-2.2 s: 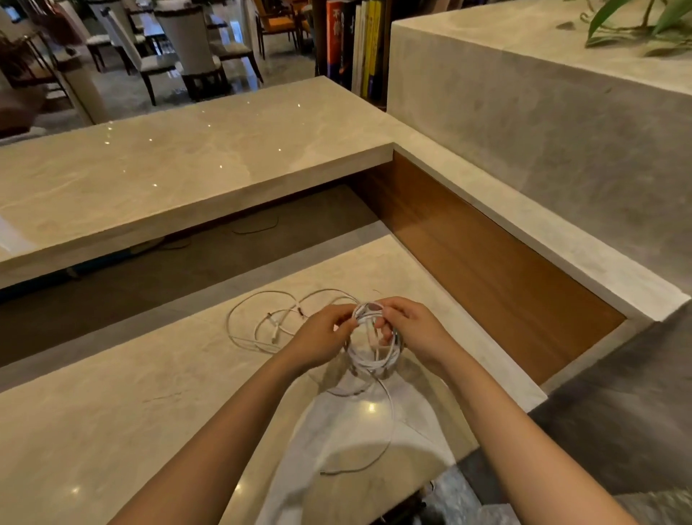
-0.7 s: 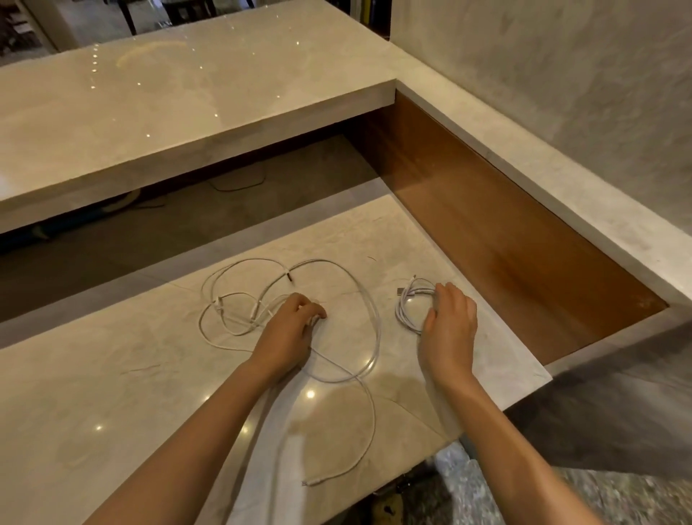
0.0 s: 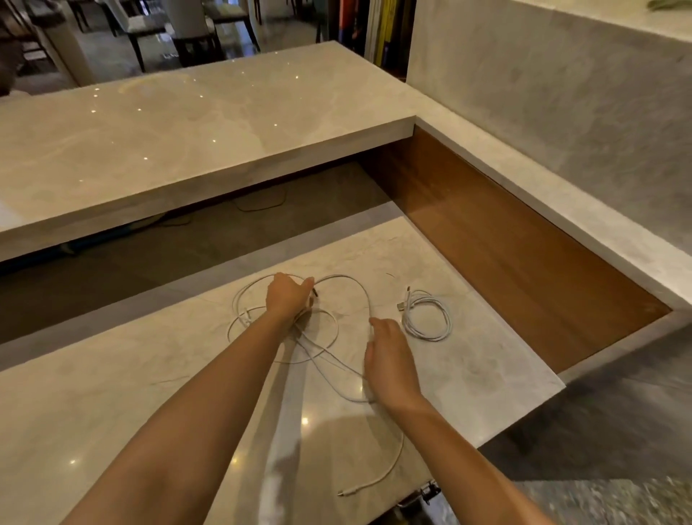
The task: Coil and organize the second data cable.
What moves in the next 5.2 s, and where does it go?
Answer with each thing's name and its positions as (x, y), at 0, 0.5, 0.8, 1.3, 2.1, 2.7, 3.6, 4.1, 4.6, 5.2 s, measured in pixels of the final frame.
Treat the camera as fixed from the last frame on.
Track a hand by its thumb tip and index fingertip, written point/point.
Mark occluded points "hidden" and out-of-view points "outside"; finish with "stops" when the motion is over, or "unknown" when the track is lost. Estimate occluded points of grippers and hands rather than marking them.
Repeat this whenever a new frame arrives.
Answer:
white data cable: (333, 308) (330, 309) (305, 320) (259, 275) (182, 175) (236, 127) (192, 119) (201, 97) (200, 89) (272, 141)
left hand: (310, 278)/(290, 285) (294, 279)/(295, 288) (280, 264)/(298, 273) (250, 96)/(281, 138) (195, 7)/(234, 28) (170, 26)/(207, 38) (217, 69)/(253, 130) (127, 17)/(134, 28) (150, 56)/(156, 81) (218, 117)/(260, 134)
right hand: (378, 341)/(371, 313) (368, 331)/(365, 301) (318, 295)/(317, 259) (297, 131)/(315, 119) (226, 187)/(245, 209) (274, 45)/(252, 92) (198, 76)/(189, 76) (302, 94)/(273, 121) (258, 108)/(250, 139) (292, 154)/(282, 147)

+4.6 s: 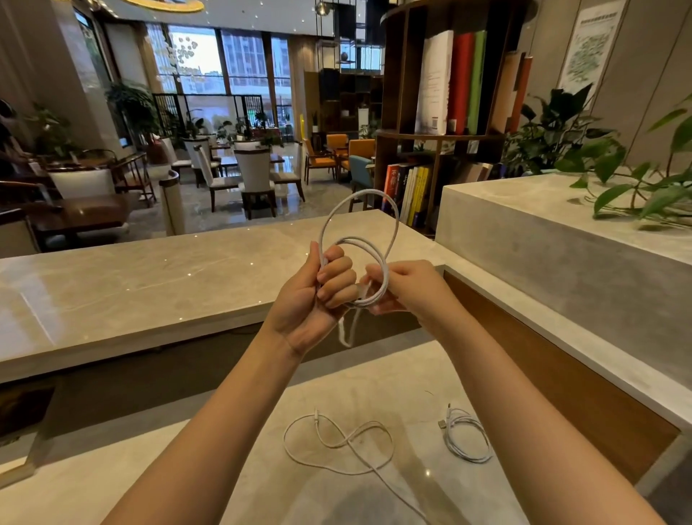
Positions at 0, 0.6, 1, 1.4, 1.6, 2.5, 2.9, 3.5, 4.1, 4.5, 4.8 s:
white data cable: (358, 263) (377, 286) (374, 289) (367, 289) (348, 294) (343, 297) (357, 308) (364, 312) (360, 316) stops
left hand: (328, 245)/(341, 260) (340, 269)/(366, 280) (345, 274)/(360, 285) (342, 264)/(357, 278) (313, 266)/(328, 274) (318, 268)/(335, 266) (335, 283)/(350, 283) (342, 301)/(347, 303) (331, 297)/(344, 295) (329, 287)/(352, 295) (337, 299)/(345, 300)
right hand: (369, 267)/(362, 283) (379, 291)/(375, 287) (376, 297)/(363, 290) (378, 305)/(372, 298) (399, 293)/(383, 295) (361, 306)/(348, 307) (373, 285)/(360, 287) (381, 293)/(371, 297) stops

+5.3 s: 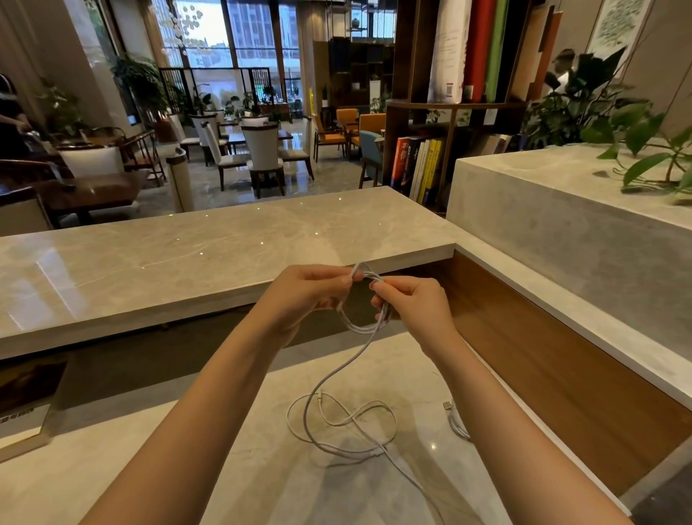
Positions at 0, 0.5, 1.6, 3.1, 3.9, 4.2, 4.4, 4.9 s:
white data cable: (363, 304) (356, 307) (361, 299) (357, 311) (388, 305) (380, 314) (377, 331) (369, 350)
left hand: (352, 278)/(363, 274) (342, 287)/(338, 289) (325, 290)/(322, 277) (347, 324)/(362, 319) (385, 262)/(382, 298) (378, 268)/(376, 292) (381, 283)/(365, 318) (373, 305)/(360, 340)
right hand: (376, 283)/(369, 288) (366, 291)/(356, 294) (381, 281)/(370, 280) (372, 304)/(366, 280) (398, 291)/(402, 293) (377, 294)/(383, 304) (379, 315)/(386, 318) (381, 298)/(389, 303)

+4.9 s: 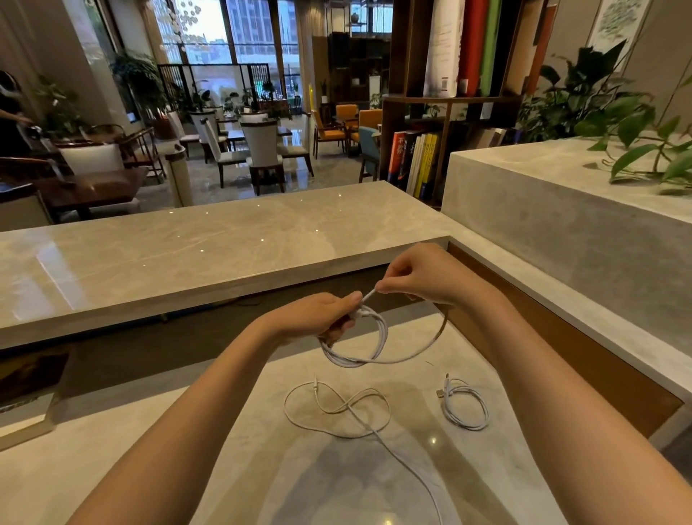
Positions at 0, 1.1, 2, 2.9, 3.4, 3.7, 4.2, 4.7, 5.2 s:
white data cable: (360, 336) (358, 301) (347, 307) (349, 293) (347, 289) (361, 289) (354, 302) (362, 308) (363, 313)
left hand: (364, 293)/(351, 326) (353, 280)/(341, 291) (329, 284)/(314, 287) (339, 275)/(352, 269) (326, 278)/(339, 276) (343, 296)/(330, 288) (344, 315)/(328, 301) (348, 321)/(356, 314) (350, 333)/(365, 323)
right hand: (372, 285)/(379, 291) (368, 294)/(355, 293) (367, 297)/(371, 316) (368, 303)/(364, 308) (359, 293)/(355, 293) (373, 293)/(370, 292) (372, 310)/(374, 311) (377, 311)/(379, 315) (380, 315)/(381, 322)

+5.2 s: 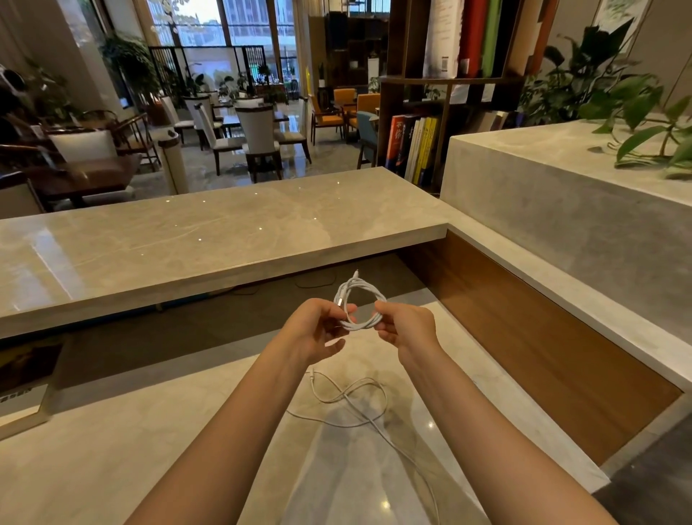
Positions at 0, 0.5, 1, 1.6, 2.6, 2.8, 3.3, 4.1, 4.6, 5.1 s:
white data cable: (359, 303) (358, 311) (348, 315) (351, 319) (344, 322) (343, 324) (351, 340) (344, 335) (352, 335) (380, 342)
left hand: (346, 323)/(361, 313) (349, 289)/(356, 316) (331, 283)/(339, 313) (333, 296)/(345, 299) (317, 294)/(330, 292) (312, 296)/(328, 298) (348, 313)/(358, 321) (330, 300)/(348, 304) (336, 303)/(349, 315) (363, 319)/(378, 325)
right hand: (377, 305)/(378, 311) (373, 315)/(371, 322) (357, 293)/(350, 301) (368, 290)/(355, 310) (361, 296)/(351, 290) (360, 298)/(349, 294) (357, 314)/(351, 313) (357, 299)/(349, 334) (350, 314)/(348, 327) (390, 320)/(383, 321)

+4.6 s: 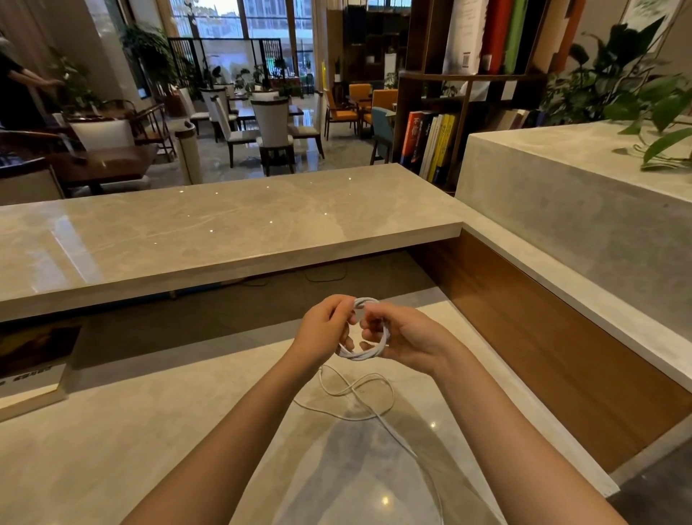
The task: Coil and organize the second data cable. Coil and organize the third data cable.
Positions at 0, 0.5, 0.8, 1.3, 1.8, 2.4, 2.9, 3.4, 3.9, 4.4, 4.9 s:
white data cable: (363, 329) (392, 337) (449, 362) (476, 388) (474, 388) (467, 390) stops
thin white data cable: (350, 394) (350, 394) (350, 394) (350, 394) (350, 394) (350, 394) (353, 404) (370, 341) (393, 237) (380, 275) (356, 234)
left hand: (348, 297)/(360, 310) (374, 315)/(389, 321) (428, 368)/(429, 354) (451, 375)/(455, 369) (454, 377)/(453, 370) (349, 388)/(357, 376) (333, 380)/(340, 376) (336, 275)/(352, 280) (336, 137)/(358, 130) (360, 222)/(368, 245) (314, 167)/(348, 150)
right hand: (362, 309)/(360, 321) (402, 317)/(394, 317) (459, 354)/(454, 350) (492, 384)/(489, 380) (488, 383)/(489, 375) (405, 397)/(403, 386) (379, 411)/(376, 407) (374, 281)/(360, 295) (405, 251)/(388, 268) (370, 208)/(368, 210) (383, 262)/(370, 286)

